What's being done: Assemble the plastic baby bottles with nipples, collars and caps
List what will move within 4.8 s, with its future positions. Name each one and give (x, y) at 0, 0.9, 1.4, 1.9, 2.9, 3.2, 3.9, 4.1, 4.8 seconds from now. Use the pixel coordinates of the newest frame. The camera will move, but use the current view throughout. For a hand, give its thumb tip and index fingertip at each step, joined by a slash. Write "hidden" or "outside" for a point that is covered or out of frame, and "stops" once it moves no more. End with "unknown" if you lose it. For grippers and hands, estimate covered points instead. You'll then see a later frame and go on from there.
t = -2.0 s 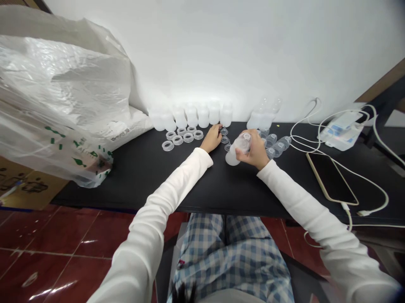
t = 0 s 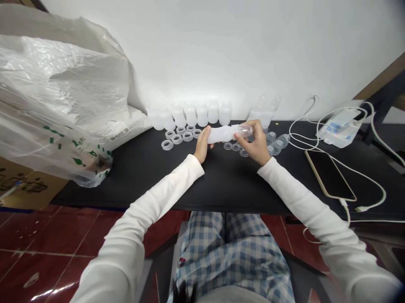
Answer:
frosted baby bottle body: (220, 135) (218, 136) (218, 135) (210, 122) (236, 114) (236, 113) (235, 116) stops
clear dome bottle cap: (246, 131) (243, 134) (243, 134) (257, 127) (264, 130) (264, 129) (253, 132) stops
white screw collar ring: (236, 132) (234, 135) (234, 134) (247, 125) (254, 125) (253, 126) (245, 131) stops
clear silicone nipple: (243, 131) (241, 135) (241, 134) (253, 126) (261, 128) (261, 129) (251, 132) stops
left hand: (209, 122)/(215, 135) (207, 122)/(212, 137) (205, 121)/(211, 136) (209, 126)/(207, 127) (238, 122)/(232, 117) (240, 121)/(232, 117) (225, 126)/(230, 130) (227, 124)/(232, 130) (217, 138)/(223, 135)
right hand: (235, 134)/(239, 125) (235, 141)/(234, 133) (234, 138)/(237, 128) (244, 131)/(252, 120) (253, 128)/(261, 120) (253, 128)/(260, 121) (244, 131)/(249, 126) stops

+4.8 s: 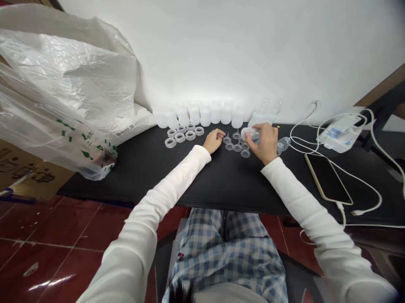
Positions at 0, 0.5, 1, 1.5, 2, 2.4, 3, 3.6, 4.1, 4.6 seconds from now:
clear dome bottle cap: (254, 135) (252, 137) (249, 136) (249, 140) (246, 142) (246, 143) (249, 140) (247, 140) (239, 144) (243, 144)
white screw collar ring: (245, 134) (243, 137) (240, 136) (239, 140) (237, 141) (237, 141) (241, 140) (239, 139) (230, 141) (234, 143)
clear silicone nipple: (251, 135) (249, 137) (246, 136) (245, 139) (243, 142) (244, 142) (246, 140) (245, 140) (236, 143) (240, 144)
left hand: (220, 138)/(226, 136) (225, 141)/(232, 137) (233, 135)/(237, 128) (239, 139)/(236, 144) (237, 132)/(231, 143) (239, 133)/(230, 141) (243, 134)/(236, 144) (241, 136)/(233, 144) (230, 140)/(225, 140) (236, 139)/(230, 145)
right hand: (248, 134)/(251, 129) (244, 135)/(248, 130) (242, 135)/(246, 130) (244, 135)/(246, 137) (239, 136)/(245, 141) (237, 139)/(245, 143) (251, 131)/(251, 140) (249, 132)/(249, 142) (229, 145)/(237, 145) (242, 135)/(245, 143)

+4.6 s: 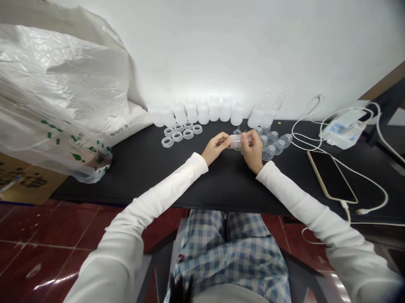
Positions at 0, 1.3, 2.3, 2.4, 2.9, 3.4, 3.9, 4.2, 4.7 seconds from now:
clear dome bottle cap: (242, 142) (234, 139) (233, 141) (233, 140) (239, 138) (236, 140) (234, 140) (241, 139) (233, 140)
white screw collar ring: (233, 141) (224, 137) (223, 140) (224, 139) (230, 137) (227, 138) (226, 140) (232, 138) (224, 140)
clear silicone nipple: (239, 142) (231, 139) (230, 141) (230, 140) (236, 138) (233, 139) (232, 140) (238, 139) (230, 140)
left hand: (235, 137)/(228, 143) (225, 130)/(219, 139) (225, 131)/(218, 141) (225, 129)/(220, 140) (234, 137)/(226, 142) (227, 134)/(219, 141) (226, 130)/(221, 141) (235, 137)/(228, 143) (222, 138)/(218, 141)
right hand: (241, 133)/(244, 141) (228, 144)/(227, 135) (235, 143)/(224, 139) (231, 143)/(226, 136) (232, 140)/(232, 133) (229, 145)/(226, 137) (229, 146)/(227, 136) (236, 137)/(234, 132) (229, 146)/(222, 139)

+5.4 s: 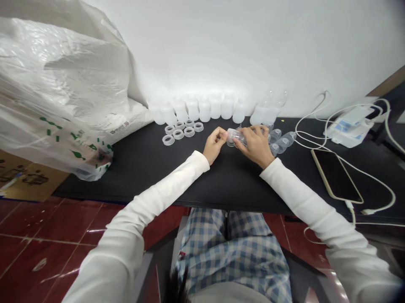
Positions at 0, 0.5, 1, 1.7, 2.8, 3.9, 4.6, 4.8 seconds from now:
clear dome bottle cap: (240, 138) (235, 137) (235, 138) (235, 138) (234, 138) (231, 137) (286, 125) (286, 125)
white screw collar ring: (230, 136) (226, 136) (226, 137) (225, 137) (224, 137) (220, 137) stops
clear silicone nipple: (237, 137) (232, 137) (232, 137) (232, 137) (230, 138) (224, 137) (221, 134) (221, 134)
left hand: (232, 130)/(225, 139) (223, 135)/(219, 138) (226, 127)/(220, 139) (226, 129)/(219, 139) (226, 124)/(218, 138) (217, 128)/(215, 136) (217, 128)/(219, 133) (218, 127)/(220, 133)
right hand: (233, 139)/(237, 132) (231, 142)/(229, 132) (232, 144)/(227, 134) (235, 142)/(226, 132) (231, 144)/(228, 134) (232, 145)/(225, 139) (286, 121)/(287, 118) (282, 124)/(282, 123)

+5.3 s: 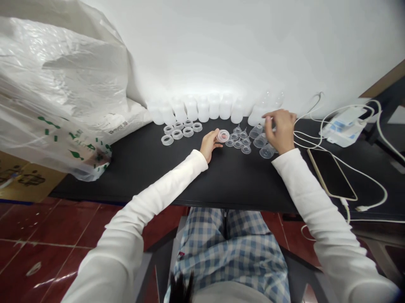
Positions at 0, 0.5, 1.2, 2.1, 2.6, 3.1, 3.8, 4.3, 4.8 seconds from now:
white screw collar ring: (223, 136) (227, 137) (230, 139) (222, 141) (213, 134) (206, 128) (203, 131) (200, 128) (197, 126)
clear silicone nipple: (224, 136) (233, 140) (234, 139) (238, 143) (251, 131) (257, 138) (257, 150) stops
left hand: (220, 128)/(221, 134) (229, 131)/(225, 138) (239, 139)/(234, 134) (219, 124)/(224, 140) (216, 130)/(211, 131) (213, 131)/(209, 128) (208, 133)/(203, 128) (207, 134)/(201, 127) (204, 137)/(198, 132)
right hand: (264, 120)/(260, 120) (230, 141)/(229, 137) (233, 140)/(233, 139) (235, 141)/(230, 140) (250, 132)/(248, 128) (255, 139)/(254, 137) (252, 141)/(257, 140) (257, 125)/(256, 126) (238, 107)/(236, 95)

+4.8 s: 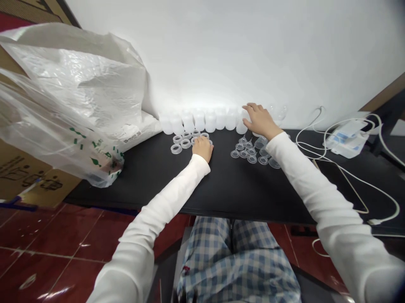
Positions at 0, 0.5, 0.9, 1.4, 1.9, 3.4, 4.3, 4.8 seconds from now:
frosted baby bottle with collar and nipple: (262, 128) (262, 128) (262, 128) (261, 128) (261, 128) (238, 146) (230, 142) (226, 138)
clear dome bottle cap: (270, 109) (270, 109) (270, 109) (270, 109) hidden (256, 143) (247, 142) (255, 129)
left hand: (211, 146)/(205, 142) (209, 145)/(206, 138) (209, 144)/(207, 138) (221, 144)/(219, 140) (220, 146)/(219, 141) unknown
right hand: (243, 119)/(241, 109) (238, 118)/(237, 107) (240, 119)/(246, 109) (240, 115)/(247, 107) (255, 105)/(263, 101) (255, 134)/(255, 144) (240, 150)/(239, 139) (258, 135)/(254, 128)

